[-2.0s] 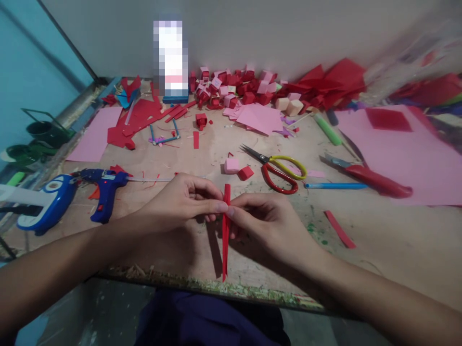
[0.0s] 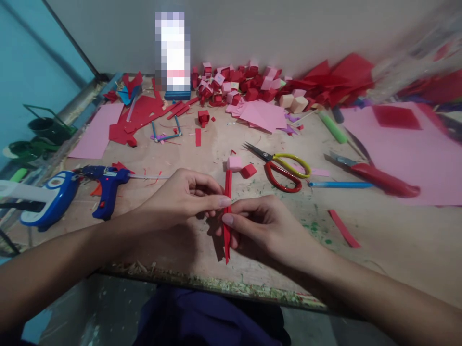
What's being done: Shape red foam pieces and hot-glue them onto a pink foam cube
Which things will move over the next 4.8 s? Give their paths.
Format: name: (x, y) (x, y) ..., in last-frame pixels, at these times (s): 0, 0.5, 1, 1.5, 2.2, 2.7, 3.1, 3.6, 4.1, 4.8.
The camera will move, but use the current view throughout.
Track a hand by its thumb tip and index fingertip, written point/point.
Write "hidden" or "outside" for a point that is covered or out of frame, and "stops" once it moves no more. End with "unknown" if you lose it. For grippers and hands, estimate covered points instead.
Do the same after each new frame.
long folded red strip: (227, 214) (227, 210) (226, 207) (226, 203) (227, 192) (228, 188) (226, 183) (221, 176) (224, 178) (221, 187)
right hand: (219, 213)/(221, 235) (213, 219)/(219, 237) (212, 221)/(218, 235) (212, 220)/(216, 233) (217, 212)/(220, 226) (220, 209)/(222, 224) (221, 209)/(221, 220) (216, 217)/(218, 226) (215, 217)/(218, 230) (213, 220)/(216, 237)

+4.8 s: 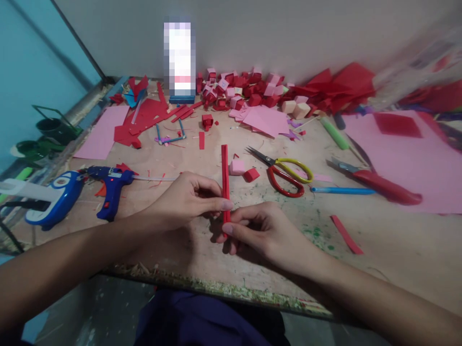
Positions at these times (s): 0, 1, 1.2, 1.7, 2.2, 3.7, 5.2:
long folded red strip: (225, 190) (222, 204) (227, 189) (245, 166) (270, 144) (259, 182) (240, 187)
left hand: (238, 206)/(226, 208) (218, 171)/(211, 179) (213, 163)/(207, 169) (214, 153)/(203, 169) (196, 39)/(175, 11) (240, 194)/(245, 187) (230, 187)/(230, 192)
right hand: (217, 224)/(220, 241) (220, 233)/(224, 252) (237, 209)/(241, 228) (276, 171)/(274, 192) (291, 152)/(288, 166) (265, 182)/(268, 205) (258, 191)/(254, 194)

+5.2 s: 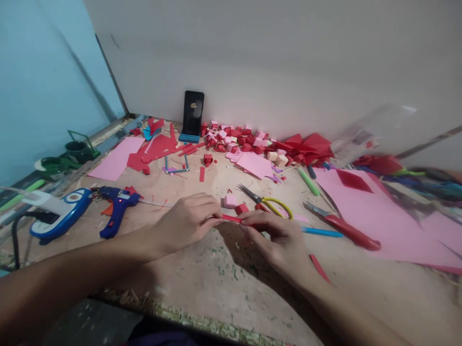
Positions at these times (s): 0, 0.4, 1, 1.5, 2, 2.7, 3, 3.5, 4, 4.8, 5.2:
long folded red strip: (230, 219) (230, 223) (232, 222) (232, 224) (230, 224) (229, 225) (233, 212) (250, 191) (239, 208) (229, 227) (234, 236)
left hand: (222, 218)/(222, 222) (219, 220)/(224, 227) (220, 222)/(224, 226) (226, 226)/(226, 236) (220, 222)/(224, 230) (220, 223)/(222, 230) (217, 210)/(211, 222) (206, 186)/(205, 193) (216, 203)/(215, 207) (222, 224)/(228, 227) (228, 214)/(225, 223)
right hand: (244, 224)/(241, 226) (237, 222)/(233, 225) (233, 224)/(229, 223) (232, 225)/(230, 226) (234, 225)/(229, 229) (233, 224)/(225, 225) (247, 212)/(243, 213) (265, 198)/(265, 200) (248, 210)/(244, 208) (234, 226)/(229, 234) (230, 227)/(229, 231)

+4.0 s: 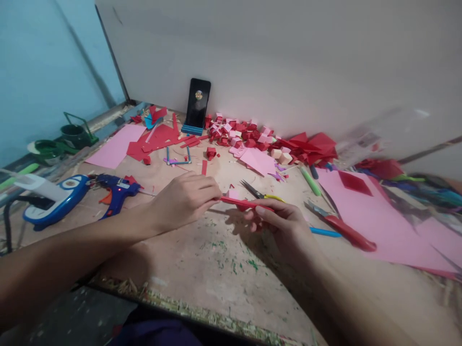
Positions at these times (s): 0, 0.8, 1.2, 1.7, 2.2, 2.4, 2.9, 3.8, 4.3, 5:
long folded red strip: (243, 204) (233, 223) (237, 231) (245, 248) (242, 250) (240, 249) (247, 249) (249, 250) (238, 234) (246, 254)
left hand: (220, 197)/(219, 202) (227, 219)/(231, 222) (232, 210)/(228, 218) (234, 220)/(230, 229) (233, 224)/(229, 233) (232, 223)/(228, 233) (229, 219)/(234, 225) (230, 226)/(234, 231) (225, 227)/(235, 230) (230, 230)/(239, 221)
right hand: (252, 206)/(248, 204) (237, 222)/(231, 229) (233, 223)/(232, 226) (234, 223)/(232, 236) (231, 225)/(230, 234) (230, 223)/(230, 232) (231, 225)/(232, 238) (230, 231)/(227, 238) (229, 234)/(226, 245) (229, 229)/(228, 243)

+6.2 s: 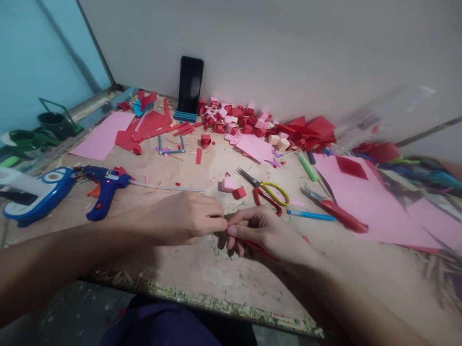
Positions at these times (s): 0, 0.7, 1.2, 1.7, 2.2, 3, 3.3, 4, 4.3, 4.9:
long folded red strip: (247, 242) (230, 221) (228, 221) (224, 219) (225, 221) (232, 215) (226, 216) (241, 213) (236, 259) (261, 253)
left hand: (212, 221)/(219, 230) (222, 215)/(223, 220) (220, 215)/(223, 220) (217, 214)/(222, 220) (223, 216)/(231, 218) (211, 191)/(220, 194) (215, 207)/(218, 212) (234, 221)/(227, 227) (238, 212)/(229, 220) (233, 223)/(230, 223)
right hand: (222, 227)/(225, 242) (224, 222)/(225, 236) (224, 223)/(223, 232) (227, 219)/(231, 238) (226, 218)/(229, 236) (231, 215)/(238, 232) (229, 217)/(232, 233) (256, 196)/(247, 196) (237, 219)/(233, 238) (226, 224)/(230, 240)

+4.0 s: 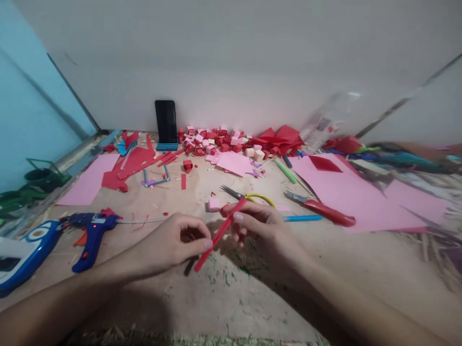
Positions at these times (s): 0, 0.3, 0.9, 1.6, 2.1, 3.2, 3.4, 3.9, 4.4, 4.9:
long folded red strip: (220, 234) (220, 284) (244, 271) (224, 256) (217, 253) (214, 245) (213, 243) (211, 246) stops
left hand: (215, 243)/(211, 250) (216, 233)/(211, 243) (215, 245)/(213, 246) (211, 252)/(216, 251) (211, 250)/(214, 254) (206, 243)/(209, 248) (207, 242)/(211, 243) (205, 244)/(205, 250) (204, 243)/(200, 252) (205, 245)/(205, 251)
right hand: (228, 214)/(224, 215) (213, 242)/(217, 261) (208, 247)/(215, 263) (213, 253)/(220, 272) (212, 253)/(213, 269) (213, 248)/(219, 266) (213, 247)/(217, 263) (216, 246)/(216, 265) (219, 243)/(219, 260) (214, 248)/(211, 259)

